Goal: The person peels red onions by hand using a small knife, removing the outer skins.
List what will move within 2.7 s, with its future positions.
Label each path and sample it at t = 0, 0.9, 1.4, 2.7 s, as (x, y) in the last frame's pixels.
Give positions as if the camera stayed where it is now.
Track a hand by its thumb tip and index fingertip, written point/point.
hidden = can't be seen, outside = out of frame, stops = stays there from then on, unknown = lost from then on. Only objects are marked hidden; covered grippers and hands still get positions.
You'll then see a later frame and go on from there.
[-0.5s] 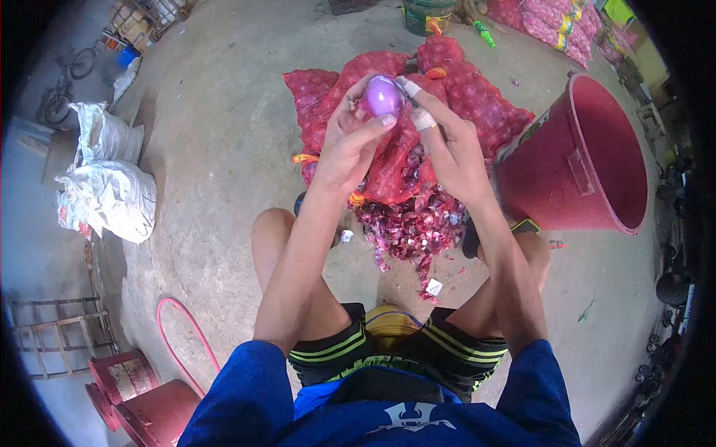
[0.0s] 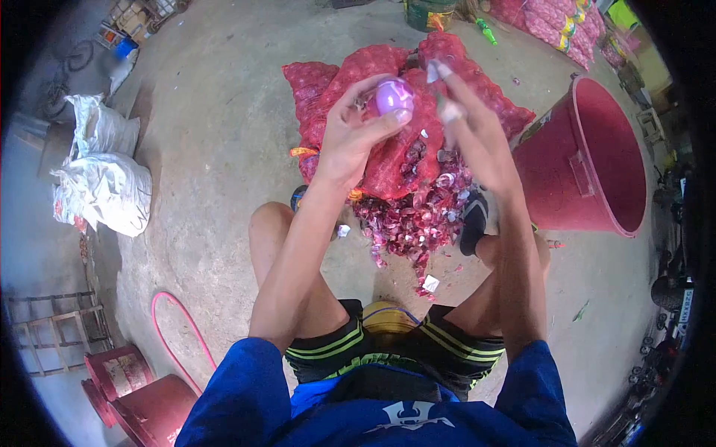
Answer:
red onion: (393, 97) (374, 97) (380, 101) (384, 103)
small green-handled knife: (445, 110) (437, 123) (425, 120) (426, 115)
left hand: (406, 118)/(390, 80) (399, 122)/(370, 71) (396, 119)/(373, 74) (402, 131)/(378, 75)
right hand: (444, 109)/(438, 81) (432, 126)/(432, 81) (418, 130)/(421, 82) (420, 124)/(411, 82)

